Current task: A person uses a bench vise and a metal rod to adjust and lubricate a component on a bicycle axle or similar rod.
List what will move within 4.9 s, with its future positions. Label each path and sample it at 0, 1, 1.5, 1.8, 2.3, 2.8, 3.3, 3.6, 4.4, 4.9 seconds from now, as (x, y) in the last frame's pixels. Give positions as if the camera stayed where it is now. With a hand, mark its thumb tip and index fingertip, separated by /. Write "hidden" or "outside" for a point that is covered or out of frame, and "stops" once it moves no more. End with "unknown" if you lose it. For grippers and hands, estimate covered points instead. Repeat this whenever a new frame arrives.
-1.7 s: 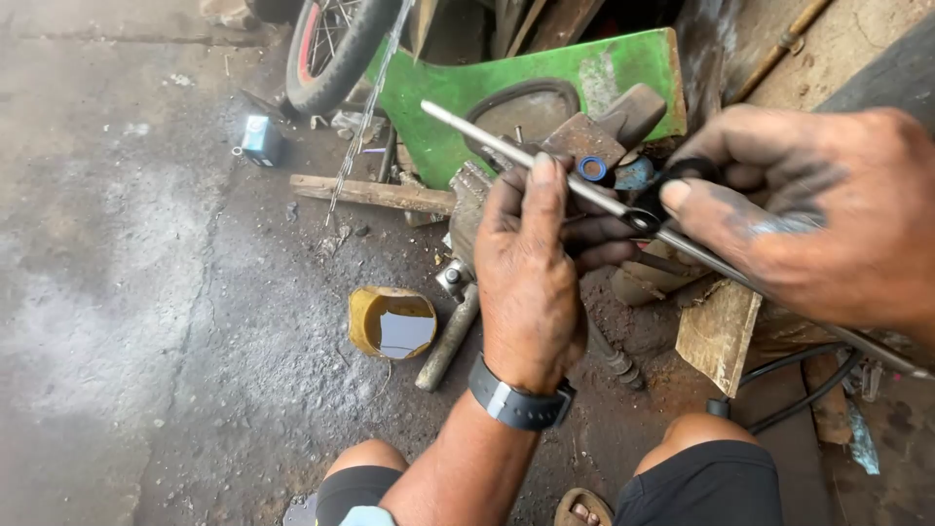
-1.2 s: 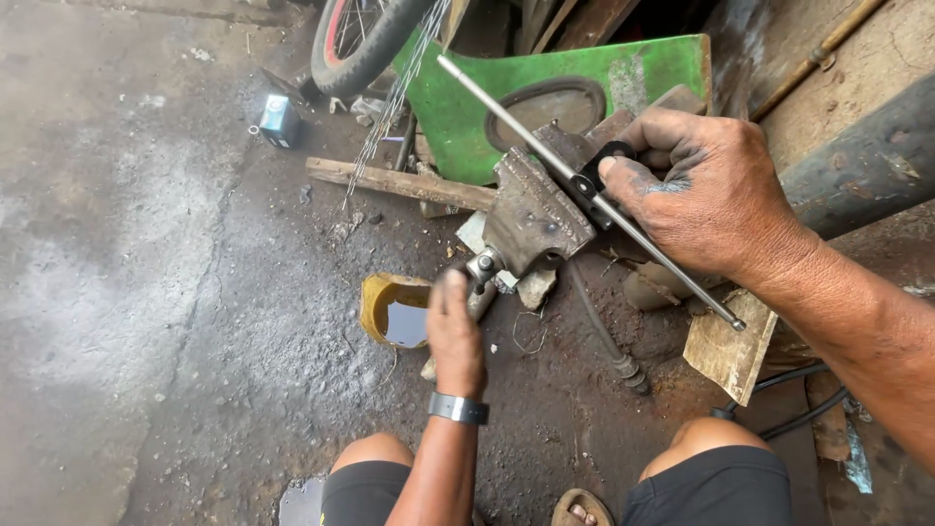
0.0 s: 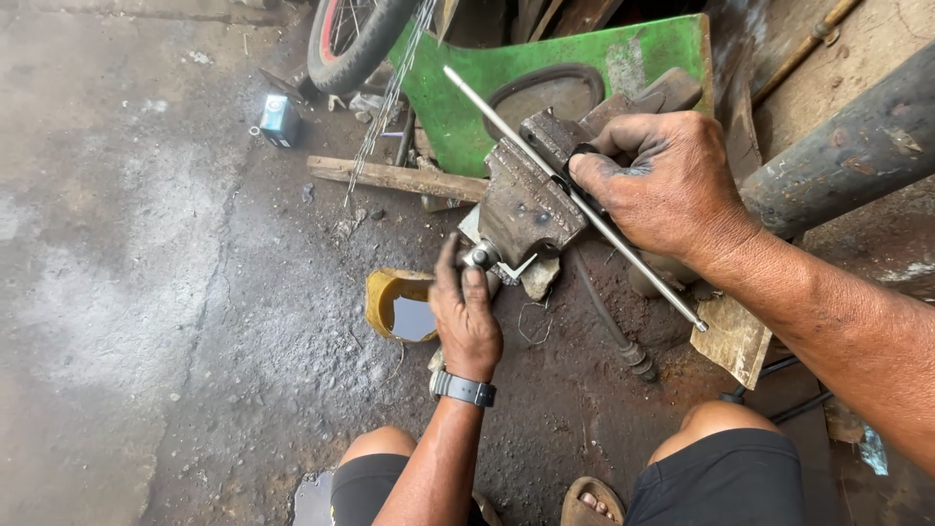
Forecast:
long steel rod: (576, 197) (564, 198) (565, 196) (567, 195) (564, 195) (562, 192) (569, 199) (567, 195) (569, 177) (569, 195)
bench vise handle: (475, 257) (508, 308) (478, 230) (459, 251) (514, 298) (455, 201) (535, 319) (517, 300) (487, 288) (537, 303)
left hand: (472, 279)/(454, 237) (548, 356)/(543, 326) (451, 263)/(462, 218) (458, 292)/(513, 281) (556, 337)/(595, 344) (422, 191)/(477, 174) (571, 328)/(498, 287) (551, 306)/(534, 278) (514, 249)/(490, 240) (525, 271)/(564, 287)
right hand: (583, 156)/(596, 182) (570, 164)/(595, 188) (568, 165)/(594, 188) (569, 167)/(596, 190) (569, 169)/(593, 190) (566, 169)/(590, 188) (570, 171)/(589, 185) (568, 169)/(586, 176) (572, 172)/(595, 189) (576, 180)/(592, 183)

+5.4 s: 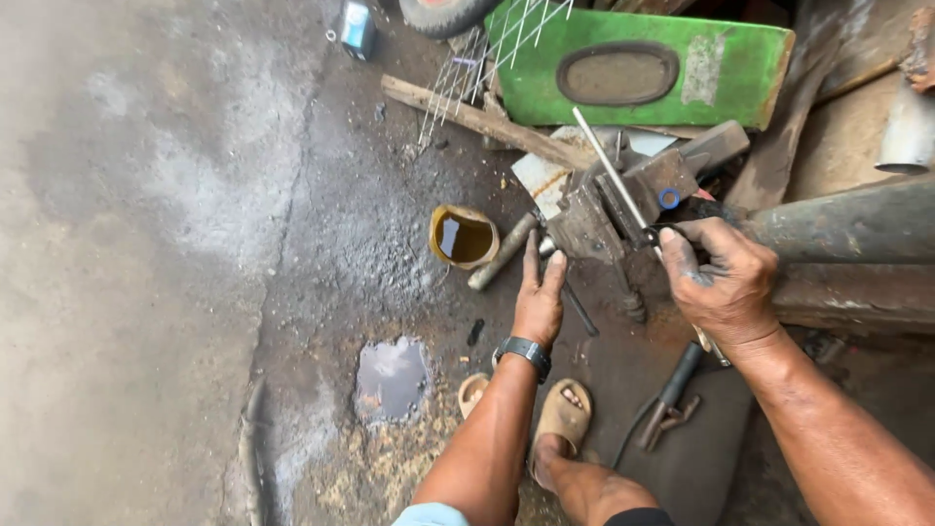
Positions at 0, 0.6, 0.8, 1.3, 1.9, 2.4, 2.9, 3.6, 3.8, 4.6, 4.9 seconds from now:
long steel rod: (650, 235) outside outside hidden outside hidden hidden hidden hidden hidden outside
small black metal bracket: (656, 234) outside hidden hidden hidden hidden hidden hidden hidden outside outside
bench vise handle: (573, 298) (551, 248) stops
left hand: (559, 255)/(533, 230) outside unknown
right hand: (672, 231)/(678, 240) outside unknown

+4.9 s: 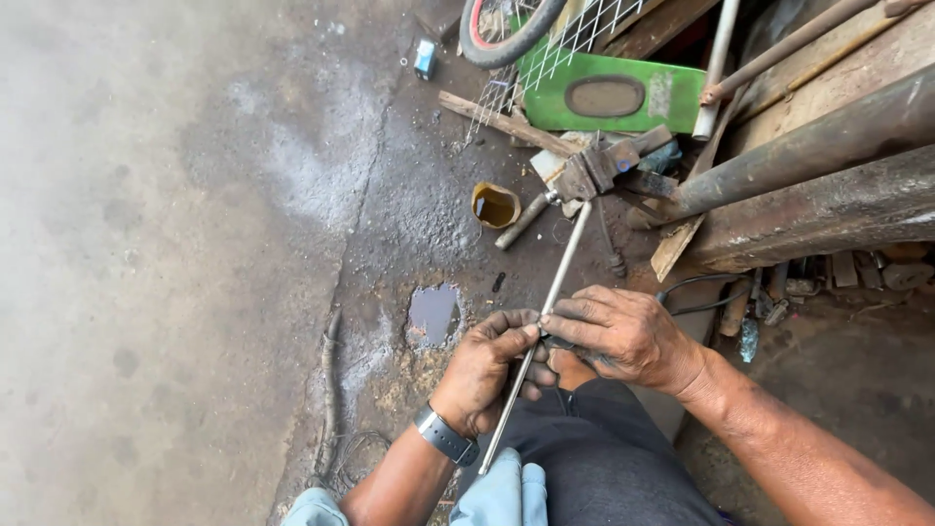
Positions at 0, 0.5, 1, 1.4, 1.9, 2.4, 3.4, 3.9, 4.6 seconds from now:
long steel rod: (538, 335) (552, 357) (557, 295) (562, 266) (570, 257) (582, 262) (576, 281) (600, 282) (610, 278)
small black metal bracket: (546, 335) (575, 351) (566, 324) (571, 293) (579, 279) (584, 285) (589, 308) (606, 311) (613, 299)
left hand: (535, 329)/(539, 322) (566, 364)/(566, 338) (560, 328)/(554, 311) (564, 290)/(562, 278) (572, 273)/(576, 261) (580, 289)/(584, 260) (591, 296)/(584, 294) (615, 320)/(604, 273) (620, 286)/(619, 269)
right hand: (564, 342)/(546, 321) (584, 360)/(575, 344) (584, 322)/(581, 325) (580, 290)/(606, 317) (585, 278)/(586, 287) (594, 279)/(595, 303) (580, 312)/(578, 311) (594, 301)/(594, 313) (613, 307)/(605, 314)

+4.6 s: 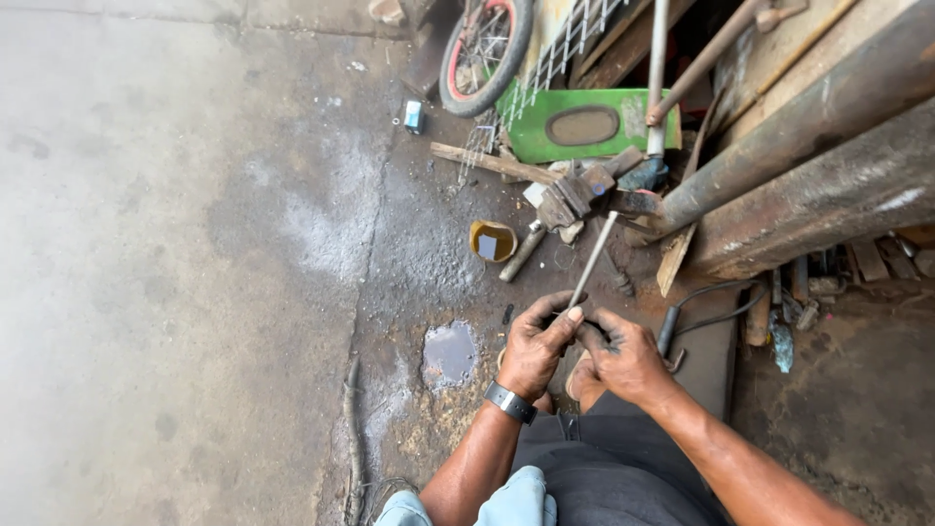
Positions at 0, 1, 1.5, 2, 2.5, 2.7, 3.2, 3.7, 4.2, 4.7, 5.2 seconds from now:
long steel rod: (574, 301) (495, 288) (481, 295) (479, 303) (496, 263) (516, 229) (513, 162) (481, 184) (463, 176) (425, 225) (484, 360)
small black metal bracket: (580, 321) (528, 289) (496, 326) (497, 312) (499, 279) (511, 252) (497, 214) (462, 228) (463, 236) (423, 283) hidden
left hand: (579, 308)/(579, 292) (522, 299)/(518, 278) (476, 342)/(514, 279) (491, 327)/(508, 292) (500, 285)/(498, 278) (504, 256)/(508, 248) (481, 223)/(490, 211) (445, 238)/(461, 236) (466, 255)/(472, 230) (440, 291)/(433, 270) (452, 366)/(449, 357)
right hand: (583, 329)/(578, 337) (554, 316)/(540, 295) (541, 328)/(538, 308) (543, 317)/(538, 300) (539, 324)/(541, 304) (543, 305)/(548, 292) (540, 283)/(544, 267) (528, 289)/(529, 261) (512, 270)/(512, 220) (491, 296)/(487, 256) (474, 344)/(472, 305)

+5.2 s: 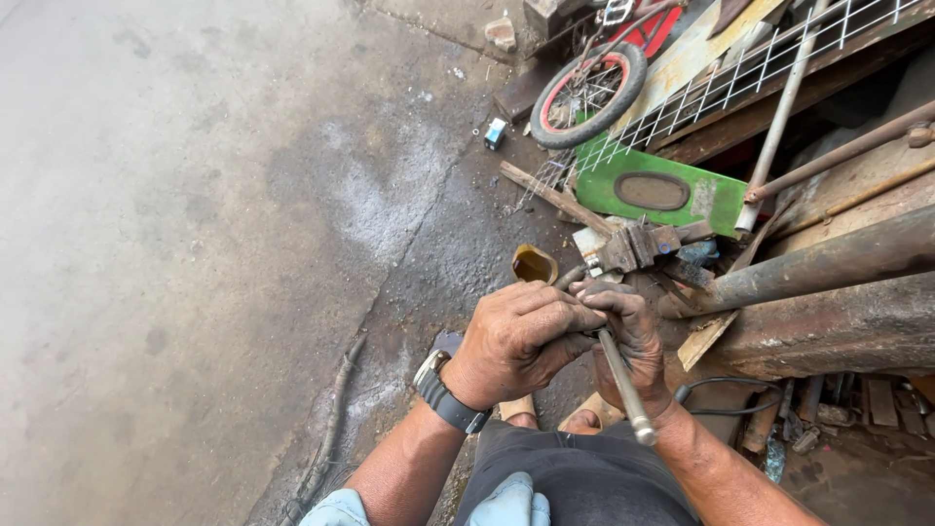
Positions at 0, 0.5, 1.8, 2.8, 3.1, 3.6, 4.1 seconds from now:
long steel rod: (609, 348) (626, 353) (624, 287) (652, 251) (646, 247) (646, 248) (635, 241)
small black metal bracket: hidden hidden (622, 296) (652, 252) (647, 249) (652, 248) (642, 241)
bench vise handle: (605, 256) (605, 256) (605, 256) (598, 276) (595, 256) (590, 223) (588, 243)
left hand: (604, 337)/(597, 329) (624, 346)/(607, 339) (624, 315)/(607, 290) (591, 259)/(583, 265) (537, 223)/(550, 226) (562, 229)/(551, 232) (545, 240)/(545, 239)
right hand: (590, 334)/(587, 302) (593, 336)/(596, 309) (659, 337)/(657, 329) (683, 273)/(682, 267) (676, 270)/(675, 266) (678, 263)/(678, 258) (666, 254)/(667, 247)

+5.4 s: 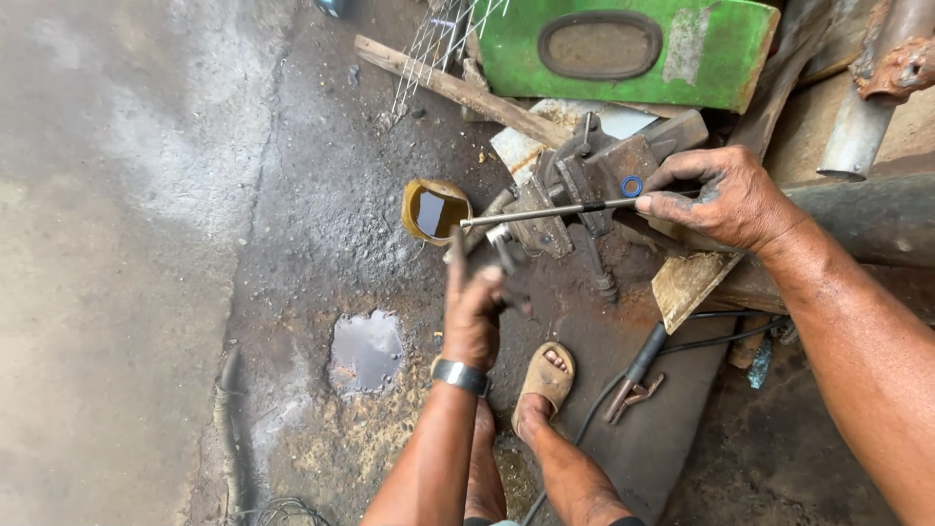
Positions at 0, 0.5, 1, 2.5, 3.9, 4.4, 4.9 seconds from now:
small black metal bracket: (592, 207) (566, 211) (566, 211) hidden hidden hidden hidden
bench vise handle: (507, 260) (477, 210) (477, 210) hidden hidden hidden hidden
left hand: (504, 270)/(455, 228) (477, 247)/(464, 229) (502, 260)/(486, 242) (750, 505)/(750, 471) unknown
right hand: (641, 204)/(646, 196) (616, 197)/(619, 188) (640, 190)/(645, 169) outside outside outside outside

